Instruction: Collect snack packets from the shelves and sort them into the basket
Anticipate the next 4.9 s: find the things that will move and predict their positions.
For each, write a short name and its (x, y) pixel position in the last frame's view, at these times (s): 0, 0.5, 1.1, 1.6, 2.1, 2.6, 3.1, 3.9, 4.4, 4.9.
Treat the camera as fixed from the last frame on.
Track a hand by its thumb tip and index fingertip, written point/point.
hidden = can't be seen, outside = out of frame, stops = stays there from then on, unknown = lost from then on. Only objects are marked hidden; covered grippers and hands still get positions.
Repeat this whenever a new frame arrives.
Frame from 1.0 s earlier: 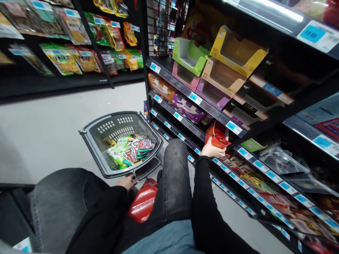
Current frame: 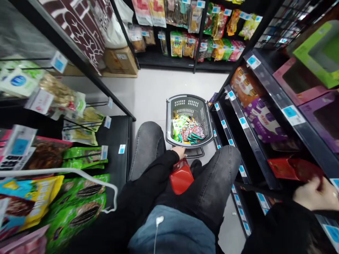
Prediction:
bunch of red snack packets: (307, 171) (194, 147) (195, 142) (194, 143) (192, 147) (193, 149) (191, 149) (193, 150) (193, 141) (194, 146)
left hand: (187, 155)/(185, 151) (193, 154)/(194, 150) (195, 150)/(193, 147) (194, 145)/(191, 147) (193, 143)/(193, 146) (193, 144)/(191, 147) (193, 144)/(189, 147) (195, 145)/(190, 149) (193, 141)/(191, 143) (191, 151)/(191, 146)
right hand: (318, 179)/(320, 174) (198, 137)/(197, 136) (194, 149)/(194, 145) (196, 145)/(193, 144) (196, 146)/(192, 146) (195, 144)/(193, 144) (193, 144)/(190, 144) (194, 144)/(192, 142) (195, 144)/(195, 140) (199, 143)/(198, 143)

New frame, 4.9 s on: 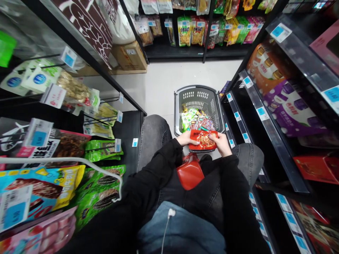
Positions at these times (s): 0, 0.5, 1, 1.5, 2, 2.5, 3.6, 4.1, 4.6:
right hand: (208, 136)/(207, 136) (208, 134)/(208, 130) (202, 144)/(199, 140) (203, 140)/(200, 137) (202, 140)/(200, 139) (202, 140)/(198, 139) (203, 141)/(200, 137) (204, 139)/(200, 137) (203, 138)/(201, 139)

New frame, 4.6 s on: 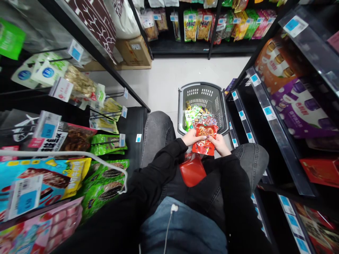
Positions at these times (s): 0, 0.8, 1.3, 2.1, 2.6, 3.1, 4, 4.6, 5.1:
bunch of red snack packets: (205, 139) (203, 140) (202, 137) (197, 125) stops
bunch of red snack packets: hidden hidden hidden hidden outside (199, 124) (205, 135) (206, 134) (203, 137)
left hand: (207, 138)/(204, 139) (205, 131)/(204, 134) (200, 126)/(197, 134) (197, 144)/(193, 143) (200, 144)/(198, 142) (204, 131)/(203, 127) (207, 143)/(206, 137) (209, 139)/(207, 138) (200, 127)/(204, 133)
right hand: (207, 136)/(204, 137) (204, 139)/(203, 138) (204, 137)/(203, 137) (289, 136)/(291, 133) outside (203, 133)/(205, 133) (206, 141)/(206, 140) (208, 138)/(205, 140) (215, 137)/(211, 136)

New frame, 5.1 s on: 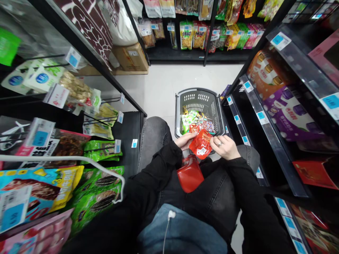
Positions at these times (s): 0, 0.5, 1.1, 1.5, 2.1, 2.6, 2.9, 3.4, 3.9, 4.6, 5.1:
bunch of red snack packets: (201, 142) (204, 137) (202, 142) (202, 143) (202, 143) (204, 140) (201, 135) (205, 132) (201, 139) (202, 140) (204, 141)
left hand: (197, 133)/(201, 138) (202, 137)/(201, 134) (204, 142)/(199, 142) (204, 141)/(199, 141) (203, 139)/(199, 142) (203, 138)/(200, 141) (207, 143)/(204, 134) (203, 135)/(203, 132) (204, 139)/(201, 138) stops
right hand: (213, 142)/(208, 141) (217, 133)/(207, 134) (203, 142)/(203, 140) (203, 140)/(202, 139) (203, 142)/(202, 142) (207, 140)/(205, 139) (210, 136)/(204, 139) (207, 138)/(207, 135) (205, 140)/(204, 137) (203, 143)/(203, 141) (205, 143)/(206, 142)

